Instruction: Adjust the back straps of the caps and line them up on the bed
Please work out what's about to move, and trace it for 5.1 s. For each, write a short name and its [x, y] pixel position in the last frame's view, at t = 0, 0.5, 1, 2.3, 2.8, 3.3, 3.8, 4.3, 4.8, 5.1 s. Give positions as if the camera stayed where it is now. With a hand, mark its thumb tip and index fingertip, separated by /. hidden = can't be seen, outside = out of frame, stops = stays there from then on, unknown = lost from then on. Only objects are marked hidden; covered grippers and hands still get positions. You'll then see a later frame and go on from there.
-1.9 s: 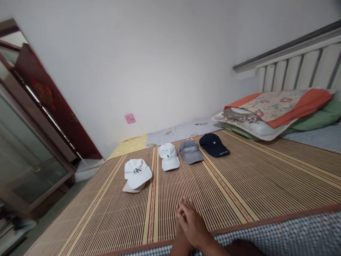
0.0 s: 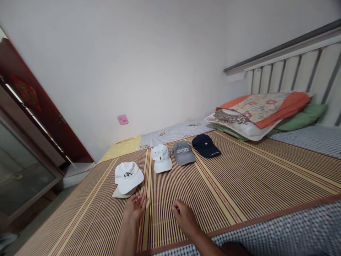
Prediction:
white CK baseball cap: [129, 177] [129, 177] [118, 160] [162, 174] [172, 180] [170, 194] [177, 202] [184, 214] [180, 205] [182, 205]
left hand: [136, 192]/[139, 192] [129, 182]/[132, 181] [119, 170]/[121, 169] [164, 196]/[160, 190] [171, 203]/[166, 191] unknown
right hand: [175, 207]/[174, 212] [175, 207]/[174, 212] [175, 207]/[173, 212] [184, 187]/[178, 196] [181, 194]/[179, 188] [177, 209]/[173, 197] [184, 192]/[179, 191] [189, 199]/[187, 197] [181, 178]/[170, 180] [184, 175]/[174, 176]

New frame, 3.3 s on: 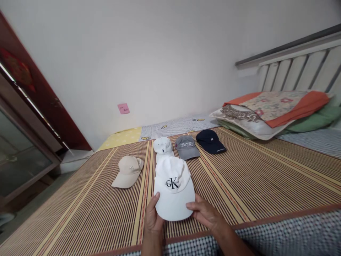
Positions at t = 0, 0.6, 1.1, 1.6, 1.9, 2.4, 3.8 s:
white CK baseball cap: [174, 187] [180, 195] [187, 208] [183, 196] [184, 193] stops
right hand: [187, 205]/[180, 192] [194, 186]/[187, 186] [199, 195]/[197, 193] [190, 172]/[177, 174] [192, 169]/[181, 169] [191, 166]/[181, 167] [190, 169]/[180, 170]

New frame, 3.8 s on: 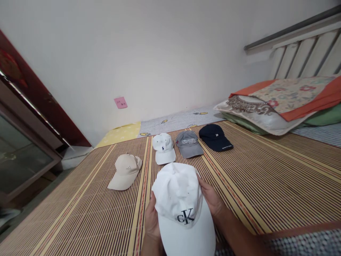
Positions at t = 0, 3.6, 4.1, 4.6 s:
white CK baseball cap: [183, 209] [191, 214] [190, 216] [189, 217]
right hand: [192, 174]/[180, 176] [207, 172]/[186, 178] [196, 172]/[189, 174] unknown

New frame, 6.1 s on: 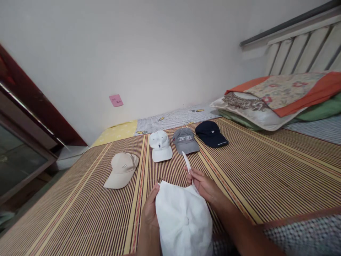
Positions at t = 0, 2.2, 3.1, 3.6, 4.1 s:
right hand: [189, 171]/[187, 170] [184, 178]/[181, 180] [189, 177]/[188, 176] stops

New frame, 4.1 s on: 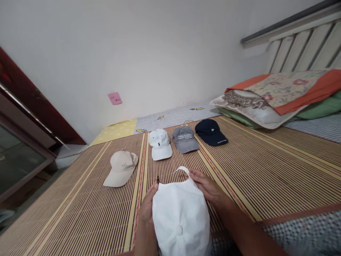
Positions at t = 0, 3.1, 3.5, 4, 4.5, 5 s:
white CK baseball cap: [181, 217] [186, 204] [178, 196] [180, 197] [180, 195] [183, 193]
left hand: [159, 185]/[159, 181] [158, 184]/[169, 182] unknown
right hand: [189, 174]/[187, 173] [194, 163]/[187, 162] [190, 169]/[179, 171] [191, 171]/[177, 175] [193, 170]/[177, 173] [192, 169]/[178, 170]

